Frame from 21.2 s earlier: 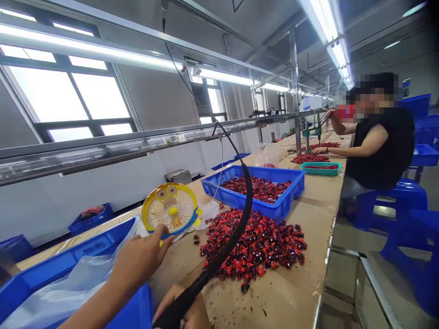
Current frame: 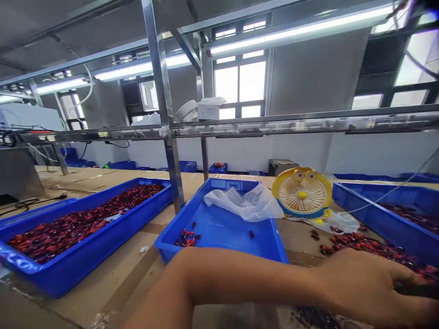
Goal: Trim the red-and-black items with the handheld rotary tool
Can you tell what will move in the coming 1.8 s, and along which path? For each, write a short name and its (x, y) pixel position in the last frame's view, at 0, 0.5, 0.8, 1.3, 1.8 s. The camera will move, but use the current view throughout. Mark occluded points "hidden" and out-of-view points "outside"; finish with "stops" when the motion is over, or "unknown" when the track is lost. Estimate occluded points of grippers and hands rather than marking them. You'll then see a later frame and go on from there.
black handheld rotary tool: hidden hidden hidden (328, 259) (348, 272)

